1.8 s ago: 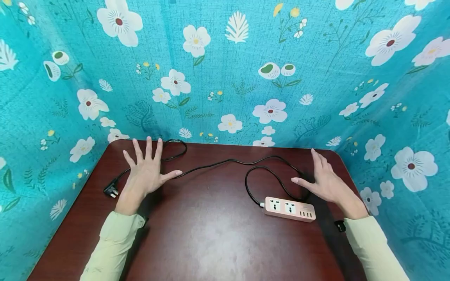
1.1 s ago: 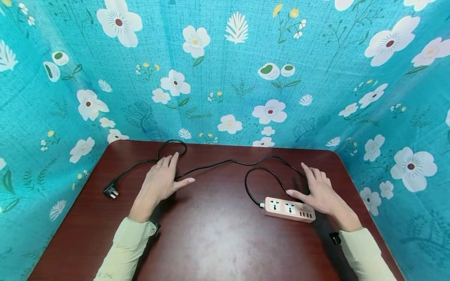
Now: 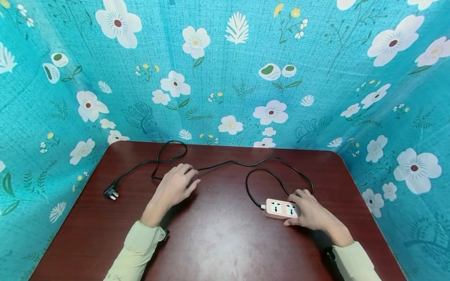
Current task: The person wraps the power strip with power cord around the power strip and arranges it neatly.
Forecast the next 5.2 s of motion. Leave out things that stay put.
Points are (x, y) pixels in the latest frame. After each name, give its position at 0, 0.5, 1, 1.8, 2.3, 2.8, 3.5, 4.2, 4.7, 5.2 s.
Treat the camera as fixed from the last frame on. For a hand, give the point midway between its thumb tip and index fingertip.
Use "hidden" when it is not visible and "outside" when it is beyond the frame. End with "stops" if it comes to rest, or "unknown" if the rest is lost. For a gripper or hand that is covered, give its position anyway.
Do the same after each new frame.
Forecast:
pink power strip with black cord: (289, 210) (283, 212) (278, 207) (271, 214) (265, 210) (261, 206) (247, 203) (253, 183) (262, 173) (267, 164)
left hand: (202, 177) (214, 185) (219, 185) (232, 186) (230, 182) (230, 176) (245, 192) (247, 202) (249, 200) (239, 184)
right hand: (289, 215) (284, 216) (279, 213) (277, 223) (270, 216) (266, 215) (251, 210) (256, 191) (265, 179) (271, 171)

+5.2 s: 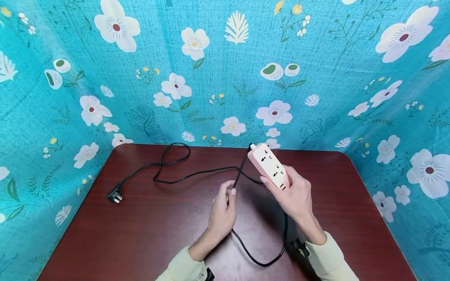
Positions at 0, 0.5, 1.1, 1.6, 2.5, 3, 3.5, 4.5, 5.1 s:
pink power strip with black cord: (270, 166) (264, 172) (262, 182) (258, 194) (250, 221) (248, 221) (248, 222) (251, 202) (250, 198)
left hand: (241, 187) (251, 197) (248, 203) (248, 206) (243, 209) (242, 205) (247, 203) stops
right hand: (274, 174) (272, 177) (274, 187) (271, 196) (259, 221) (256, 220) (253, 221) (254, 210) (255, 203)

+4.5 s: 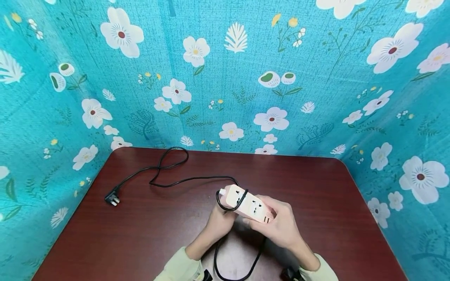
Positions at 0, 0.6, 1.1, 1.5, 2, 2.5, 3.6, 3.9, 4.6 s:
pink power strip with black cord: (248, 205) (247, 201) (254, 192) (257, 188) (253, 192) (254, 191) (257, 192) (252, 198) (243, 209)
left hand: (244, 203) (244, 205) (239, 211) (233, 210) (232, 215) (229, 214) (219, 204) (222, 204) (226, 201)
right hand: (251, 213) (252, 206) (263, 196) (268, 193) (264, 195) (264, 196) (271, 201) (266, 204) (257, 214)

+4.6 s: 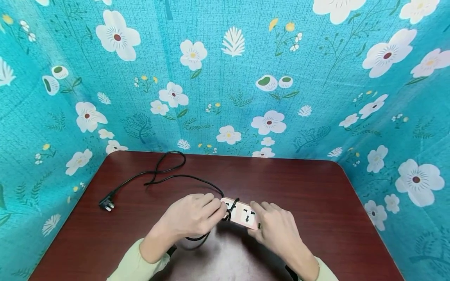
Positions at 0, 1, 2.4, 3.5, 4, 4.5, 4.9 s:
pink power strip with black cord: (241, 214) (227, 235) (223, 231) (239, 198) (251, 188) (264, 178) (263, 183)
left hand: (225, 206) (225, 217) (229, 207) (240, 195) (244, 201) (243, 213) (243, 218)
right hand: (255, 218) (240, 236) (230, 230) (246, 204) (257, 194) (271, 185) (270, 189)

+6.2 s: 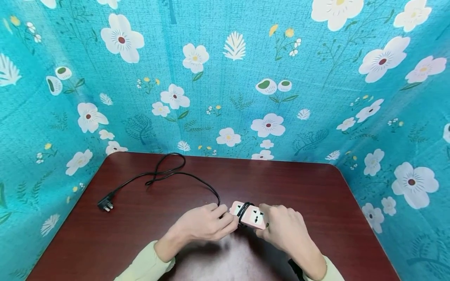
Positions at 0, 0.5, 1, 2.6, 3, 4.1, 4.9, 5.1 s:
pink power strip with black cord: (250, 215) (245, 241) (240, 258) (233, 230) (244, 212) (257, 185) (251, 193) (249, 195)
left hand: (235, 219) (239, 228) (242, 243) (235, 216) unknown
right hand: (264, 225) (259, 250) (251, 263) (238, 240) (246, 223) (260, 193) (259, 201) (258, 203)

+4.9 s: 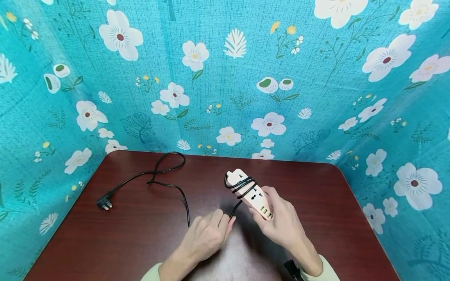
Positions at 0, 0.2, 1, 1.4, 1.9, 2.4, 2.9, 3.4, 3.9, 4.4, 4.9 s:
pink power strip with black cord: (251, 194) (249, 195) (235, 215) (231, 234) (217, 255) (210, 250) (215, 238) (218, 240) (232, 199) (248, 187) (271, 174)
left hand: (232, 222) (231, 223) (227, 223) (227, 234) (218, 242) (218, 233) (221, 221) (221, 219) (234, 221) (225, 221) (219, 216)
right hand: (259, 202) (258, 204) (246, 221) (240, 240) (232, 256) (223, 252) (227, 243) (228, 243) (237, 206) (256, 191) (275, 178)

